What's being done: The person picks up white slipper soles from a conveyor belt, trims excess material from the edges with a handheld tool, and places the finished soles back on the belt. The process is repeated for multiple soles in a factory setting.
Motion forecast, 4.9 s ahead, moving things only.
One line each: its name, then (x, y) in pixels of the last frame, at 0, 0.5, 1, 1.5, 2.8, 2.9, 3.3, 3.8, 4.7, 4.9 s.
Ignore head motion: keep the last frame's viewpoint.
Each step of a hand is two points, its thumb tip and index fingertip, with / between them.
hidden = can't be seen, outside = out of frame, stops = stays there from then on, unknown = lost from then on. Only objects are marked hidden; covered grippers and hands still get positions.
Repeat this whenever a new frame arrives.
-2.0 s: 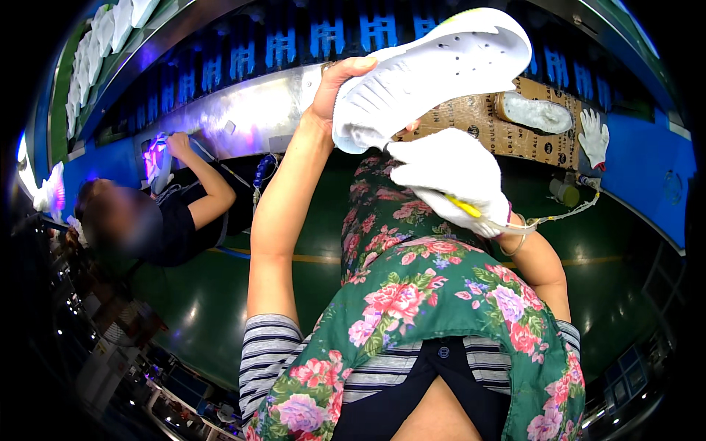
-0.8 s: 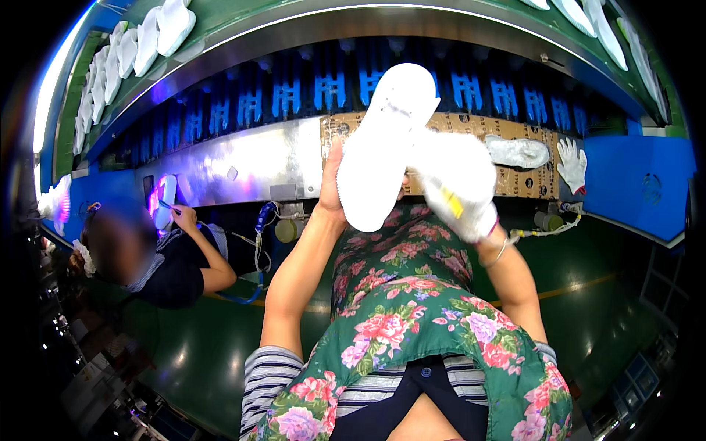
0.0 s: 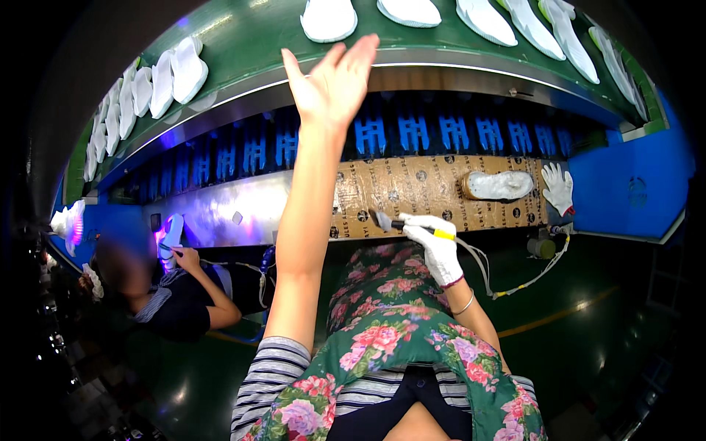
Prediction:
yellow-handled brush tool with hose: (417, 227) (407, 227) (381, 219) (369, 226) (367, 252) (365, 232) (357, 264) (363, 272) (357, 276) (364, 269)
white slipper sole: (189, 69) (183, 74) (266, 240) (350, 250) (330, 215) (327, 212) (310, 202) (300, 196) (336, 190) (351, 199)
left hand: (288, 53)/(347, 41) (186, 102)/(177, 98) (202, 218)/(218, 194) (312, 237)/(375, 235) (297, 212)/(338, 192) (294, 208)/(334, 187) (274, 204)/(345, 198) (261, 199)/(329, 185) (296, 182)/(357, 180) (321, 183)/(357, 186)
right hand: (409, 230)/(407, 221) (399, 229)/(397, 221) (380, 230)/(377, 216) (363, 235)/(359, 226) (358, 250)/(348, 244) (360, 245)/(347, 238) (348, 266)/(336, 258) (354, 276)/(342, 270) (352, 283)/(340, 276) (357, 280)/(347, 276)

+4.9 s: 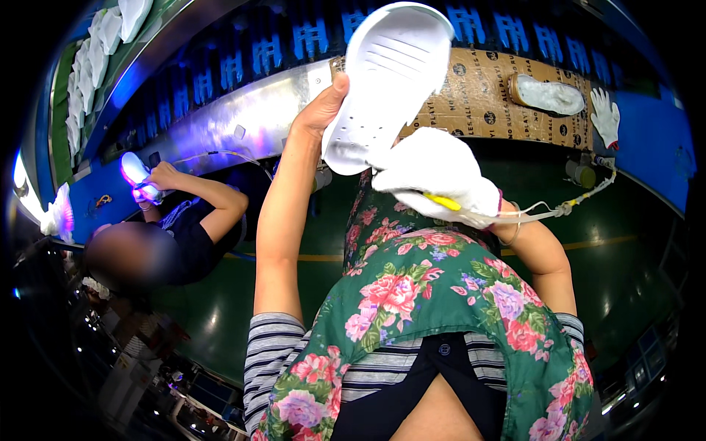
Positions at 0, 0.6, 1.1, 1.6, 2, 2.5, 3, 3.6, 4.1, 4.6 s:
yellow-handled brush tool with hose: (403, 185) (406, 170) (433, 136) (444, 118) (443, 131) (436, 129) (442, 117) (435, 118) (433, 145) (444, 137)
white slipper sole: (383, 90) (403, 117) (393, 84) (398, 111) (371, 94) (402, 75) (375, 62) (363, 50) (352, 50) (347, 44)
left hand: (337, 73)/(385, 76) (422, 92)/(410, 101) (360, 45)/(402, 54) (375, 105)/(402, 90) (313, 111)/(372, 72) (367, 99)/(423, 67) (330, 88)/(394, 41) (324, 71)/(409, 34) (305, 75)/(388, 30) (298, 72)/(387, 25)
right hand: (393, 200)/(381, 195) (404, 183)/(390, 178) (427, 149)/(422, 139) (436, 124)/(432, 119) (436, 137)/(428, 124) (430, 132)/(427, 108) (428, 127)/(422, 107) (419, 132)/(413, 112) (427, 147)/(423, 137) (428, 149)/(423, 135)

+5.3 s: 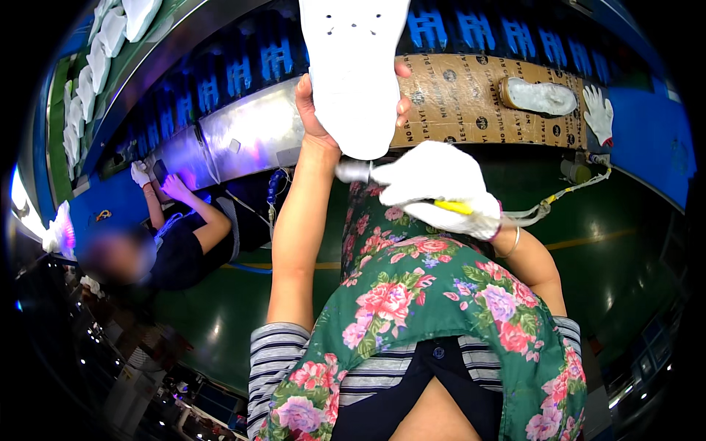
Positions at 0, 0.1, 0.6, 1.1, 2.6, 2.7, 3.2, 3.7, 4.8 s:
yellow-handled brush tool with hose: (408, 190) (409, 186) (407, 186) (429, 136) (438, 121) (443, 115) (398, 125) (414, 112) (394, 169)
white slipper sole: (354, 66) (364, 68) (409, 80) (380, 81) outside stops
white slipper sole: (141, 14) (141, 14) hidden hidden (178, 119) (222, 169) (377, 162) (378, 135) (329, 115)
left hand: (285, 80)/(382, 44) (294, 75)/(391, 50) (340, 74)/(408, 72) (314, 73)/(382, 66) (123, 180)/(123, 176) (153, 175)/(142, 165) (333, 139)/(409, 141) (317, 132)/(400, 102) (271, 126)/(364, 93)
right hand: (398, 206)/(388, 200) (401, 205)/(397, 197) (398, 199)/(383, 195) (420, 144)/(412, 133) (435, 125)/(435, 111) (442, 120)/(441, 104) (389, 138)/(384, 124) (406, 125)/(386, 102) (392, 185)/(378, 182)

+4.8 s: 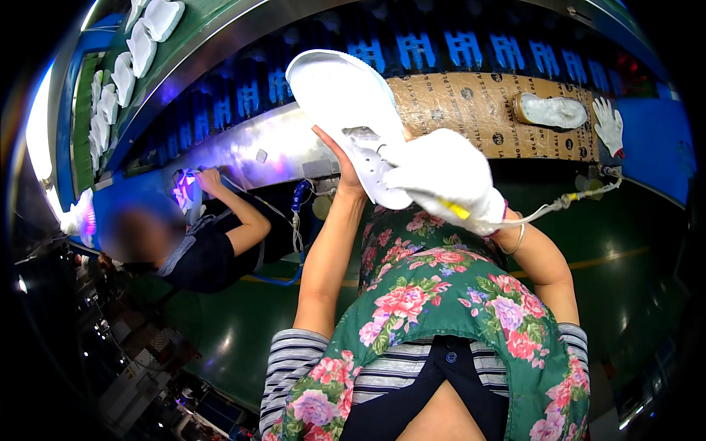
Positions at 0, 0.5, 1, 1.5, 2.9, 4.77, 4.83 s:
yellow-handled brush tool with hose: (410, 176) (413, 198) (405, 194) (415, 211) (449, 120) (444, 148) (439, 151)
white slipper sole: (353, 127) (325, 117) (334, 105) (374, 112) (399, 116) (384, 84) (382, 85)
left hand: (300, 135)/(385, 107) (279, 132)/(371, 108) (277, 115)/(377, 107) (310, 102)/(403, 103) (385, 107)/(417, 100) (344, 103)/(409, 66) (343, 101)/(413, 66)
right hand: (408, 192)/(396, 187) (409, 208)/(395, 199) (402, 207)/(391, 196) (409, 216)/(393, 211) (439, 124)/(435, 114) (428, 156)/(421, 142) (426, 157)/(418, 144)

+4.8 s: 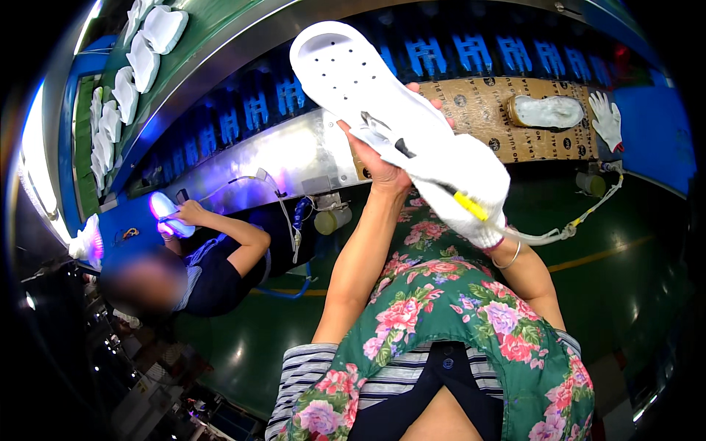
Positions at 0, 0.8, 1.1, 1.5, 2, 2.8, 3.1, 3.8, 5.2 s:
yellow-handled brush tool with hose: (428, 171) (420, 179) (433, 180) (413, 198) (445, 185) (416, 215) (420, 213) (434, 194) (447, 157)
white slipper sole: (370, 104) (376, 97) (364, 97) (361, 98) (367, 100) (409, 107) (424, 117) (403, 106) outside
left hand: (332, 123)/(399, 82) (334, 114)/(411, 81) (323, 119)/(397, 80) (323, 113)/(395, 79) (320, 123)/(389, 84) (333, 103)/(411, 99) (348, 104)/(409, 100) (334, 101)/(400, 97) outside
right hand: (416, 177)/(406, 166) (421, 177)/(417, 169) (429, 180)/(427, 173) (411, 204)/(402, 196) (429, 196)/(426, 187) (412, 219)/(396, 217) (411, 220)/(400, 214) (418, 207)/(414, 197) (444, 163)/(443, 150)

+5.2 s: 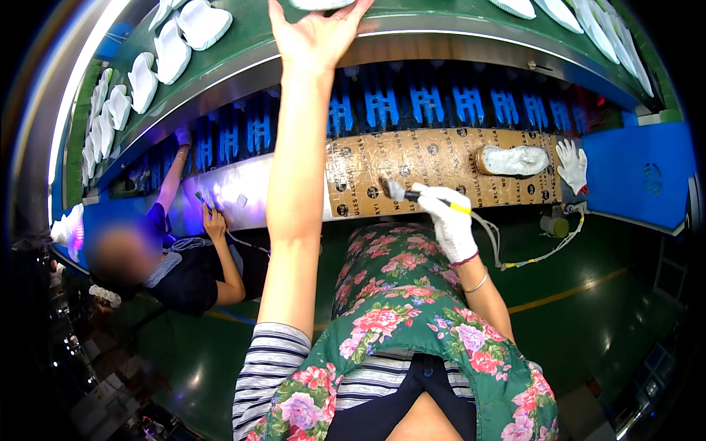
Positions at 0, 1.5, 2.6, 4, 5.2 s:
yellow-handled brush tool with hose: (428, 200) (441, 185) (418, 222) (398, 220) (384, 251)
white slipper sole: (322, 3) outside outside hidden hidden
white slipper sole: (204, 24) (292, 209) (389, 198) (350, 169) (320, 160)
left hand: (269, 2)/outside (213, 191)/(228, 164) (354, 188)/(389, 172) (305, 184)/(355, 145) (276, 165)/(349, 144)
right hand: (425, 204)/(425, 193) (435, 192)/(433, 181) (412, 213)/(409, 200) (394, 227)/(389, 220) (378, 257)/(371, 253)

